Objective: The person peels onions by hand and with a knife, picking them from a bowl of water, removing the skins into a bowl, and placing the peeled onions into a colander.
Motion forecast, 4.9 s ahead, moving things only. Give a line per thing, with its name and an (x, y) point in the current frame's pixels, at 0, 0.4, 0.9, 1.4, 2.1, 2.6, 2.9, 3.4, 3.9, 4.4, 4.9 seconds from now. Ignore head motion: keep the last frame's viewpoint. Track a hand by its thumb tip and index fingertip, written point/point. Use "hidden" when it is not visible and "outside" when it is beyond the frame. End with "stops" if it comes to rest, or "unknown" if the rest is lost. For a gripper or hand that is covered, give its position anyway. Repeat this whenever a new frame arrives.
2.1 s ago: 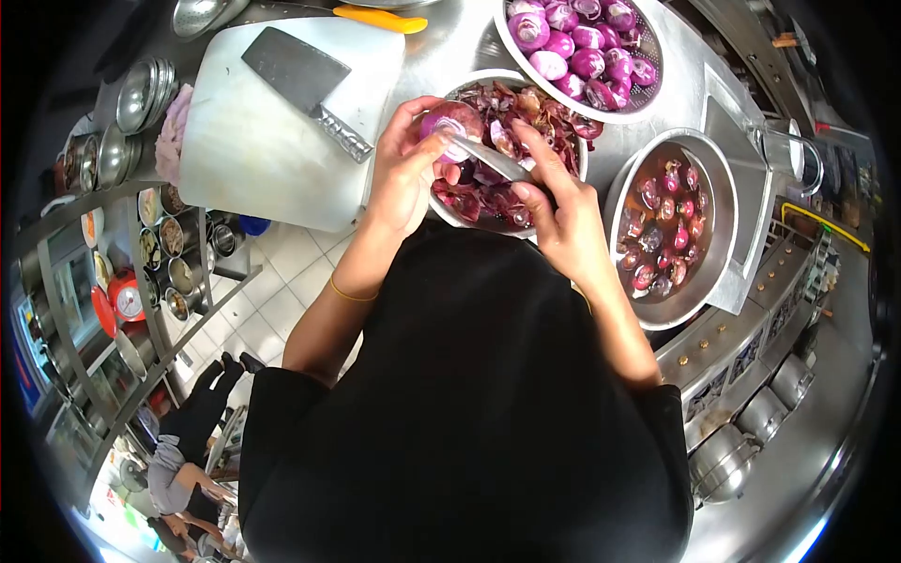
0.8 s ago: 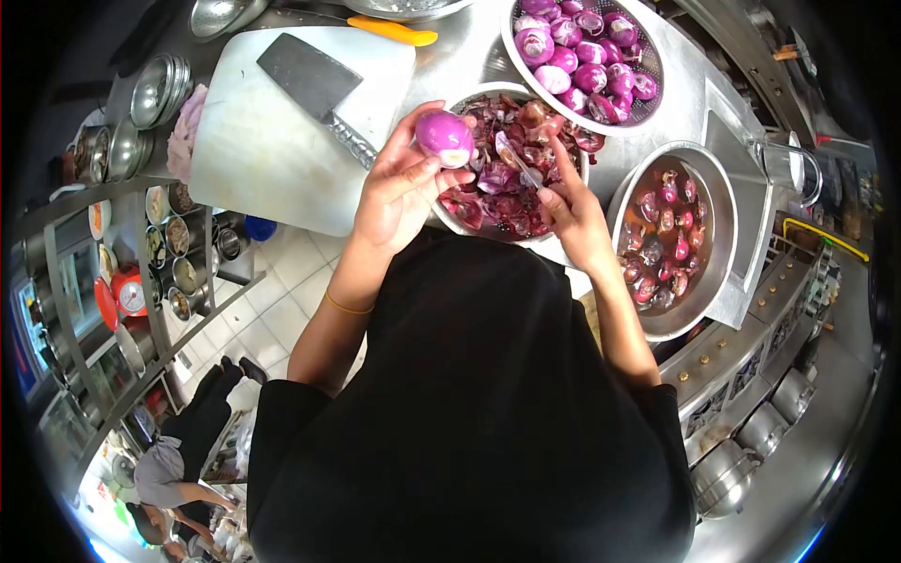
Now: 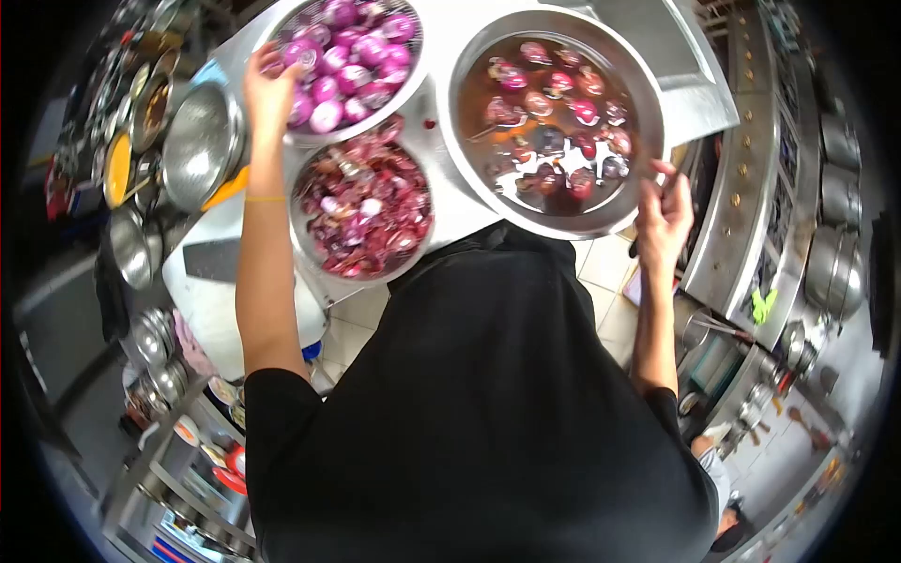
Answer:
small paring knife: (648, 214) (670, 217) (684, 219) (694, 119) (456, 173) (317, 218) (331, 215) (309, 237) (304, 233) (305, 217) (312, 232)
dark red onion: hidden hidden (571, 67) (582, 109) (345, 185) (290, 225) (297, 223) (290, 249) (286, 256) (289, 254) (294, 256)
left hand: (302, 58)/(278, 42) (555, 82)/(567, 62) (585, 74)/(576, 65) (566, 102)/(576, 80) (338, 184)/(348, 154) (275, 233)/(274, 205) (296, 226)/(278, 208) (298, 248)/(270, 238) (303, 244)/(259, 243) (319, 242)/(260, 244) (295, 259)/(281, 226)
right hand: (647, 185)/(656, 160) (595, 274)/(591, 261) (687, 212)/(674, 207) (697, 128)/(681, 96) (457, 173)/(442, 134) (351, 222)/(320, 205) (364, 223)/(328, 196) (331, 254)/(308, 220) (321, 249)/(299, 222) (322, 224)/(305, 211) (323, 224)/(304, 228)

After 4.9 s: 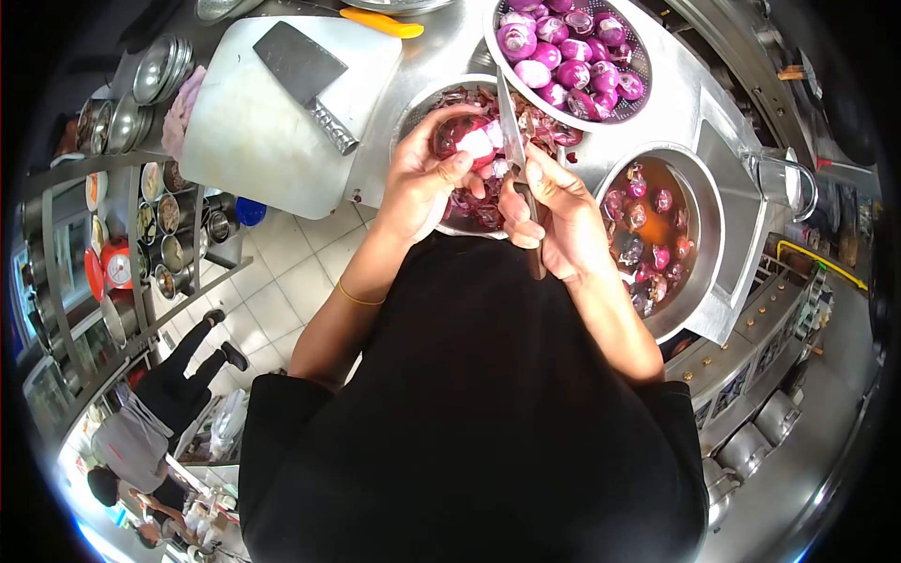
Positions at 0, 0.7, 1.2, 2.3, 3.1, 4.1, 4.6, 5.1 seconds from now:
small paring knife: (515, 151) (465, 167) (473, 170) (494, 146) (502, 141) (516, 144) (485, 162) (464, 161)
dark red onion: (463, 144) (431, 159) (452, 158) (477, 161) (467, 141) (431, 139) (436, 140) (438, 142)
left hand: (471, 149)/(476, 110) (400, 138)/(438, 117) (436, 132)/(456, 127) (506, 177)/(472, 124) (485, 148)/(470, 107) (421, 146)/(443, 104) (462, 155)/(436, 104) (466, 161)/(426, 113)
right hand: (538, 159)/(508, 139) (484, 189)/(482, 137) (485, 194)/(480, 154) (508, 166)/(492, 143) (518, 159)/(499, 133) (531, 168)/(534, 127) (504, 192)/(510, 138) (480, 187)/(477, 135)

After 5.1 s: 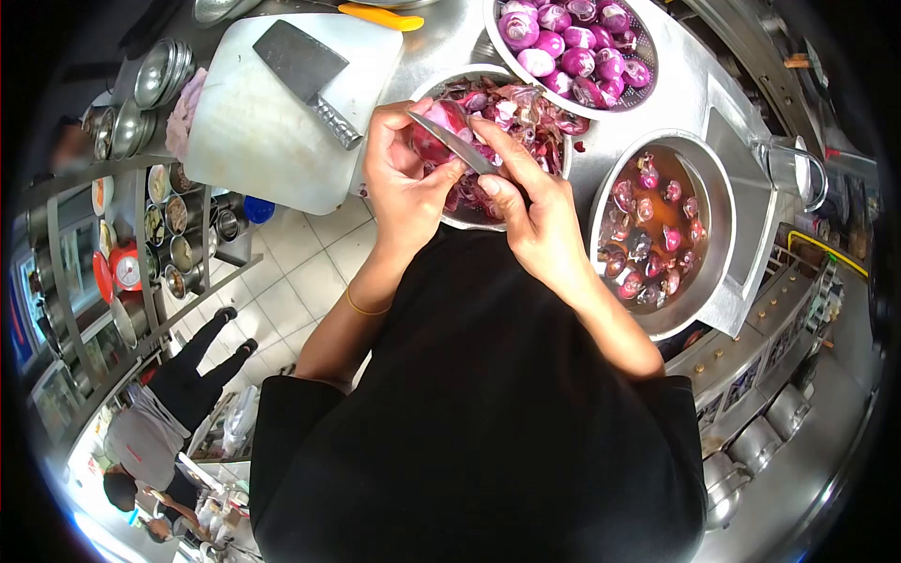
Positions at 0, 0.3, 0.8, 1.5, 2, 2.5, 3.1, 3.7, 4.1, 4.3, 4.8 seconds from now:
small paring knife: (466, 152) (462, 140) (491, 131) (471, 147) (469, 147) (466, 145) (495, 140) (535, 140) (503, 164) (499, 159) (554, 130)
dark red onion: (439, 134) (443, 138) (454, 137) (451, 137) (450, 141) (450, 141) (477, 135) (476, 145) (476, 153) (472, 150) (480, 160)
left hand: (469, 152)/(425, 105) (472, 152)/(436, 109) (485, 158)/(440, 111) (478, 157)/(435, 116) (480, 158)/(440, 119) (473, 156)/(435, 119) (461, 135)/(468, 104) (480, 159)/(480, 108) (480, 168)/(481, 115) (482, 162)/(481, 114) (486, 193)/(490, 113)
right hand: (483, 178)/(478, 124) (483, 165)/(474, 118) (510, 152)/(494, 110) (487, 181)/(479, 132) (490, 172)/(482, 120) (490, 174)/(480, 126) (523, 157)/(497, 131) (562, 160)/(528, 128) (543, 177)/(515, 121) (519, 178)/(498, 138) (570, 150)/(552, 112)

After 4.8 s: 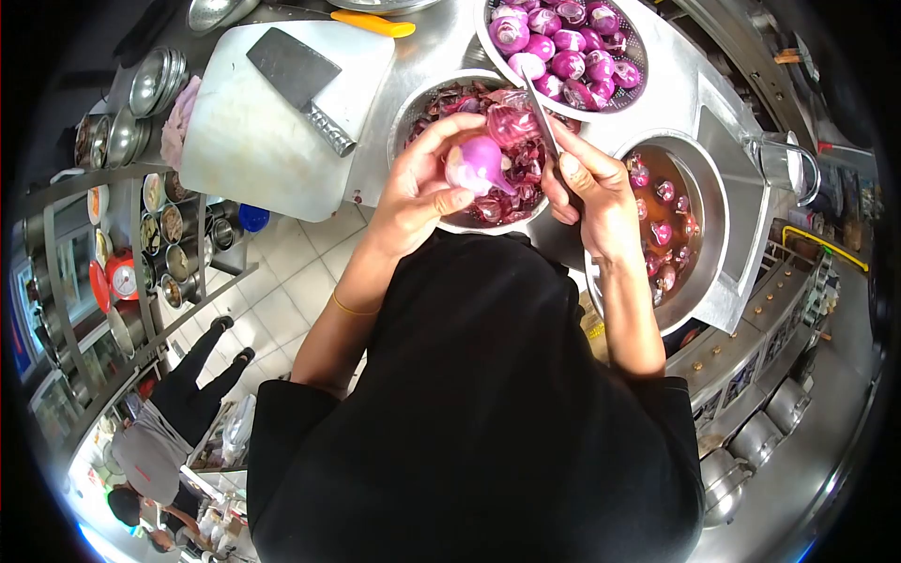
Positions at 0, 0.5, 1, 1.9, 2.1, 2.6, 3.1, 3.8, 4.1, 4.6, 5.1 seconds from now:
small paring knife: (545, 132) (570, 121) (512, 147) (476, 166) (471, 174) (484, 140) (546, 140) (514, 138) (494, 168) (476, 165) (551, 128)
dark red onion: (473, 163) (455, 157) (415, 143) (438, 156) (437, 156) (447, 159) (463, 157) (453, 157) (450, 154) (450, 157) (446, 160)
left hand: (479, 196)/(482, 118) (462, 177)/(455, 104) (435, 161)/(407, 99) (456, 173)/(444, 121) (454, 174)/(443, 121) (461, 186)/(451, 124) (465, 174)/(452, 99) (473, 178)/(460, 114) (478, 179)/(451, 119) (491, 187)/(455, 120) (471, 191)/(442, 124)
right hand: (562, 151)/(543, 115) (586, 142)/(564, 101) (532, 172)/(530, 119) (507, 192)/(485, 145) (504, 197)/(479, 150) (524, 180)/(494, 134) (556, 162)/(541, 120) (535, 170)/(518, 131) (519, 187)/(507, 139) (507, 194)/(485, 144) (562, 152)/(547, 118)

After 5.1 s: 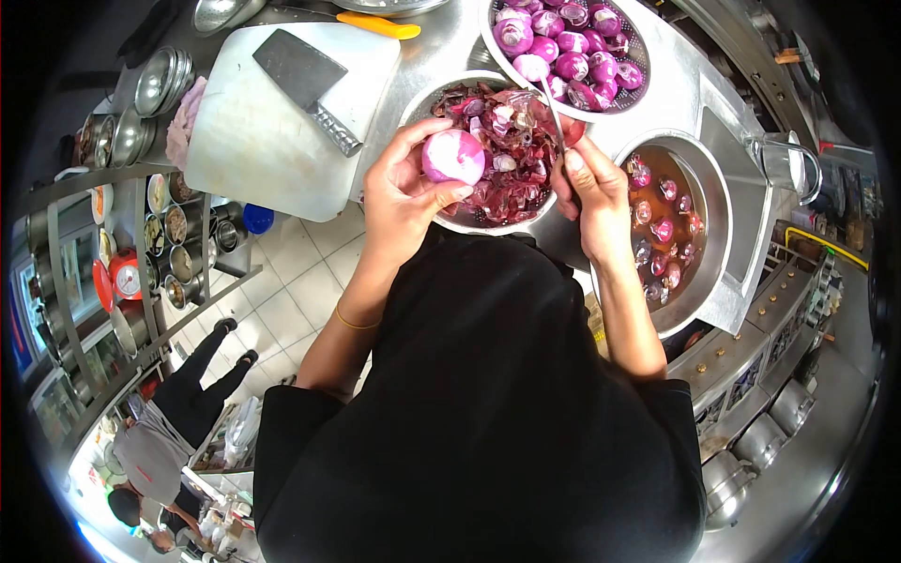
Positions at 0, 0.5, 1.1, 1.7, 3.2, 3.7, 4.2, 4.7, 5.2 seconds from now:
small paring knife: (556, 127) (473, 165) (476, 171) (497, 160) (684, 229) (723, 276) (755, 298) (507, 185) (488, 172)
dark red onion: (453, 158) (452, 157) (455, 157) (404, 147) hidden hidden hidden hidden hidden
magenta red onion: hidden hidden hidden hidden (682, 197) (678, 189) (694, 246) (475, 152) (447, 143)
left hand: (478, 188)/(450, 122) (489, 186)/(452, 120) (489, 186)/(452, 120) (365, 142)/(417, 112) (642, 216)/(661, 197) (670, 194)/(681, 171) (683, 258)/(693, 227) (461, 148)/(482, 117) (441, 138)/(454, 106)
right hand: (567, 150)/(552, 116) (512, 188)/(489, 138) (507, 186)/(491, 141) (513, 170)/(511, 133) (688, 258)/(695, 236) (727, 303)/(728, 284) (748, 308)/(764, 288) (524, 213)/(527, 172) (503, 199)/(495, 165)

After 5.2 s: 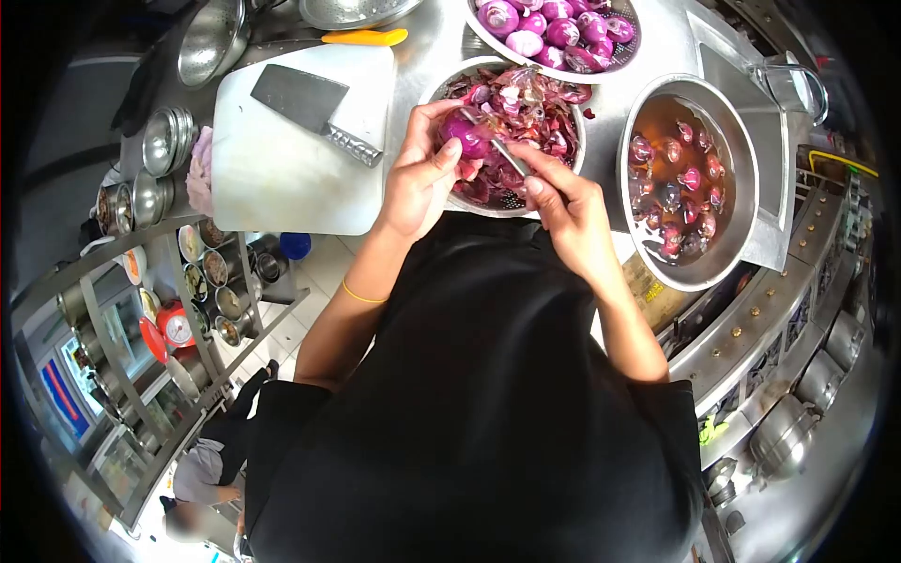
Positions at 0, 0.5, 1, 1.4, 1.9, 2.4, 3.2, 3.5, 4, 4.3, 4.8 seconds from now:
small paring knife: (508, 155) (537, 160) (542, 111) (550, 105) (525, 119) (580, 104) (543, 130) (542, 127) (544, 106) (564, 108) (544, 145)
magenta red onion: (463, 135) (499, 127) (533, 107) (560, 136) (503, 120) (473, 112) (510, 103) (512, 104) (519, 110) (521, 104) (519, 101)
left hand: (456, 132)/(460, 99) (504, 125)/(494, 97) (540, 121)/(520, 73) (557, 148)/(566, 109) (500, 116)/(493, 87) (440, 114)/(461, 78) (486, 110)/(473, 89) (492, 113)/(480, 91) (502, 120)/(484, 93) (504, 116)/(497, 80) (468, 79)/(510, 64)
right hand: (528, 177)/(514, 146) (553, 182)/(537, 153) (562, 142)/(538, 108) (567, 138)/(542, 122) (555, 136)/(530, 106) (600, 92)/(578, 85) (565, 151)/(560, 100) (563, 151)/(561, 101) (570, 141)/(549, 100) (590, 132)/(563, 92) (569, 166)/(570, 92)

